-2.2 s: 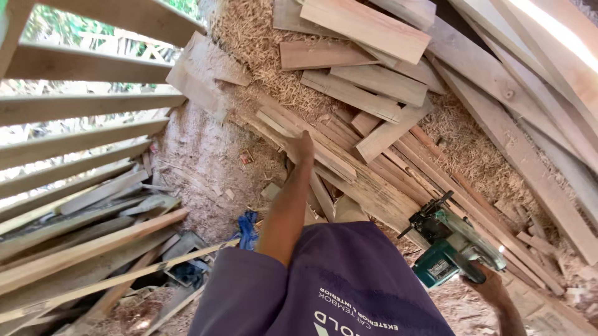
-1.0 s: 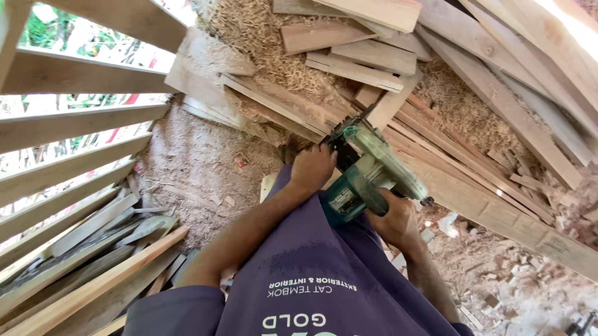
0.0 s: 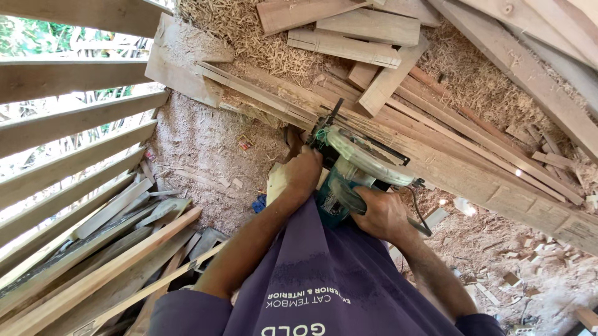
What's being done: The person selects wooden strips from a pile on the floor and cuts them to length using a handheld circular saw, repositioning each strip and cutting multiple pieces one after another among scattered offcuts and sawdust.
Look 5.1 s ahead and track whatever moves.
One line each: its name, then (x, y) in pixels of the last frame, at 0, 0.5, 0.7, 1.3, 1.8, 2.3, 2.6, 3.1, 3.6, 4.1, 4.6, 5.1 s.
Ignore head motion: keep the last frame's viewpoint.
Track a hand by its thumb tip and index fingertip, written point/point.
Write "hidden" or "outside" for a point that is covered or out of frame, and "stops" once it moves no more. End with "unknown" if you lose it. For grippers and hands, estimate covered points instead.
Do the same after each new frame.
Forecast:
green circular saw: (353, 168) (349, 168) (348, 166) (338, 166) (335, 168) (323, 167) (319, 170) (312, 168) (312, 165) stops
left hand: (318, 151)/(308, 155) (302, 155)/(305, 159) (305, 154)/(303, 164) (297, 153)/(299, 159) (294, 158)/(293, 167) (285, 157)/(290, 160) (280, 163)/(284, 162) (276, 157)/(280, 159) (275, 155)/(278, 154) (278, 149)/(280, 154) stops
right hand: (349, 205)/(353, 193) (350, 200)/(352, 186) (350, 195)/(352, 184) (336, 199)/(337, 182) (334, 206)/(333, 189) (325, 205)/(324, 192) (318, 208)/(319, 198) (312, 208)/(313, 196) (313, 205)/(313, 192) (313, 201)/(314, 189) (316, 203)/(317, 189) (310, 202)/(310, 184)

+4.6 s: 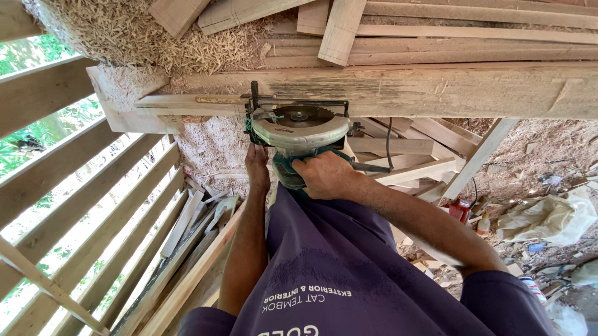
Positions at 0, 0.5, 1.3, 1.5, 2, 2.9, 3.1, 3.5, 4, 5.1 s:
green circular saw: (299, 136) (295, 136) (364, 125) (362, 119) (351, 115) (317, 117) (310, 113) (306, 107) (300, 102) (262, 91)
left hand: (258, 138)/(265, 142) (254, 138)/(260, 145) (317, 119)/(323, 129) (316, 117)/(312, 119) (312, 121)/(308, 105) (289, 113)/(235, 97) (279, 109)/(230, 86) (272, 103)/(228, 75) (261, 99)/(229, 72) (229, 87)/(211, 67)
right hand: (308, 185)/(304, 169) (303, 186)/(296, 166) (370, 174)/(368, 151) (373, 165)/(373, 144) (366, 162)/(364, 141) (342, 154)/(338, 142) (336, 145)/(338, 135) (330, 137)/(336, 128) (326, 128)/(334, 121) (294, 113)/(299, 104)

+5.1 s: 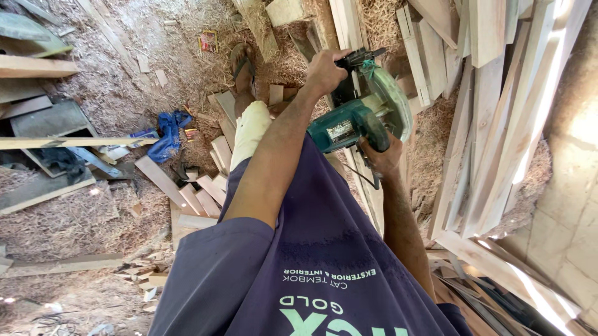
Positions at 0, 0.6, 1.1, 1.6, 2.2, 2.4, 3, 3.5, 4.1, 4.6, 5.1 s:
green circular saw: (363, 107) (365, 105) (365, 105) (361, 106) (386, 178) (386, 181) (388, 176) (378, 178) stops
left hand: (346, 71)/(353, 46) (347, 67)/(354, 43) (345, 67)/(354, 43) (342, 71)/(348, 46) (260, 117)/(257, 110) (266, 139)/(263, 134) (307, 140)/(303, 139) (358, 148)/(344, 150) (342, 161)/(340, 156) (346, 157)/(341, 150) (347, 155)/(344, 150)
right hand: (361, 140)/(367, 141) (362, 137)/(366, 137) (359, 136)/(365, 138) (357, 139)/(360, 137) (380, 206)/(382, 197) (380, 207)/(383, 198) (382, 200)/(384, 189) (374, 207)/(376, 196) stops

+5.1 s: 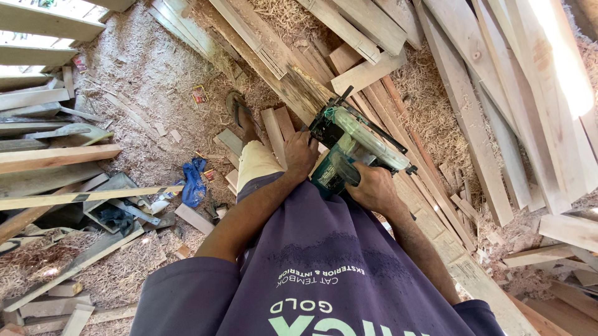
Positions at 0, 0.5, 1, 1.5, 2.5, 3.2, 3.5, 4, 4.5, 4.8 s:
green circular saw: (351, 147) (351, 147) (343, 144) (308, 123) (295, 97) (286, 85) (281, 81) (280, 74) (274, 68) (280, 69)
left hand: (313, 138)/(310, 135) (316, 138)/(308, 133) (313, 136)/(313, 123) (285, 101)/(250, 55) (272, 73)/(265, 42) (261, 61)/(259, 38) (256, 56)/(253, 31) (251, 46)/(249, 24) (250, 40)/(247, 16) (252, 44)/(249, 21)
right hand: (349, 183)/(350, 170) (351, 180)/(352, 167) (339, 177)/(342, 167) (307, 154)/(311, 145) (299, 126)/(304, 122) (290, 113)/(294, 108) (284, 107)/(289, 103) (288, 101)/(292, 97) (278, 94)/(284, 93) (286, 98)/(293, 96)

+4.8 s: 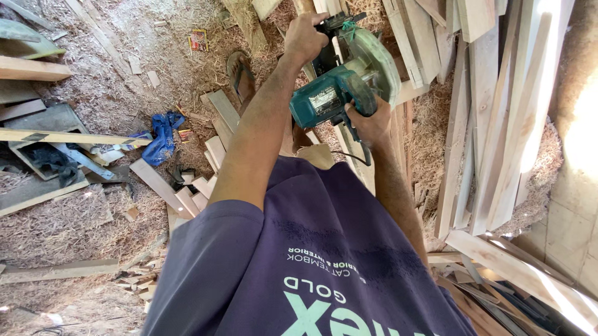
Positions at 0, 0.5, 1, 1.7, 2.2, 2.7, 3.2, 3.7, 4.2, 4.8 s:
green circular saw: (349, 77) (366, 155) (368, 160) (360, 154) (365, 153) (369, 156) (360, 125) (365, 117) (361, 99) (355, 82)
short wooden strip with slotted end: (328, 7) (328, 7) (328, 7) (313, 13) (327, 25) (318, 5) outside stops
left hand: (327, 38)/(331, 13) (307, 111)/(302, 100) (260, 119)/(256, 117) outside (330, 45)/(341, 47) (309, 23)/(336, 5) (340, 90)/(323, 40) (340, 86)/(335, 39) (338, 60)/(340, 35) (332, 45)/(341, 23)
right hand: (348, 108)/(353, 108) (365, 179)/(369, 174) (363, 184)/(364, 181) (361, 180)/(362, 174) (361, 177)/(365, 169) (362, 183)/(366, 180) (358, 150)/(361, 152) (365, 141)/(367, 142) (365, 118)/(369, 125) (361, 103)/(367, 112)

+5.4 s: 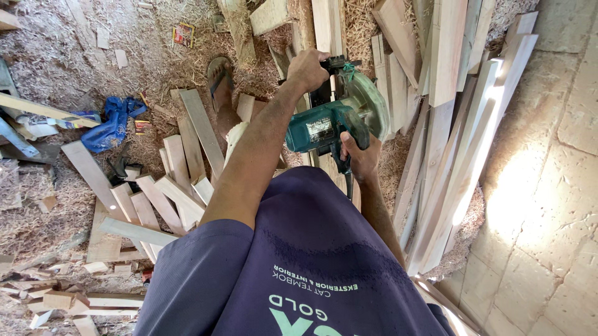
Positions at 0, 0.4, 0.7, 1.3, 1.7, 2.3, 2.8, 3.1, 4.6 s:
green circular saw: (340, 114) (340, 108) (338, 108) (340, 192) (331, 196) (325, 195) (331, 193) (322, 198) (336, 195)
short wooden strip with slotted end: (327, 28) (327, 28) (327, 28) (327, 28) (327, 28) (316, 58) (339, 79) (370, 148) (395, 175)
short wooden strip with pencil marks: (382, 79) (382, 79) (382, 79) (382, 79) (382, 79) (382, 79) (382, 79) (382, 79) (318, 73)
left hand: (326, 73)/(335, 57) (327, 68)/(335, 51) (324, 69)/(333, 50) (258, 118)/(256, 122) (292, 98)/(274, 85) (329, 69)/(314, 61) (345, 74)/(337, 69) (369, 161)/(359, 156) (324, 88)/(297, 65)
right hand: (343, 132)/(345, 139) (342, 127)/(344, 135) (342, 128)/(344, 137) (332, 215)/(336, 209) (320, 217)/(322, 213) (317, 215)/(317, 213) (322, 212)/(321, 208) (314, 211)/(313, 206) (330, 210)/(331, 212)

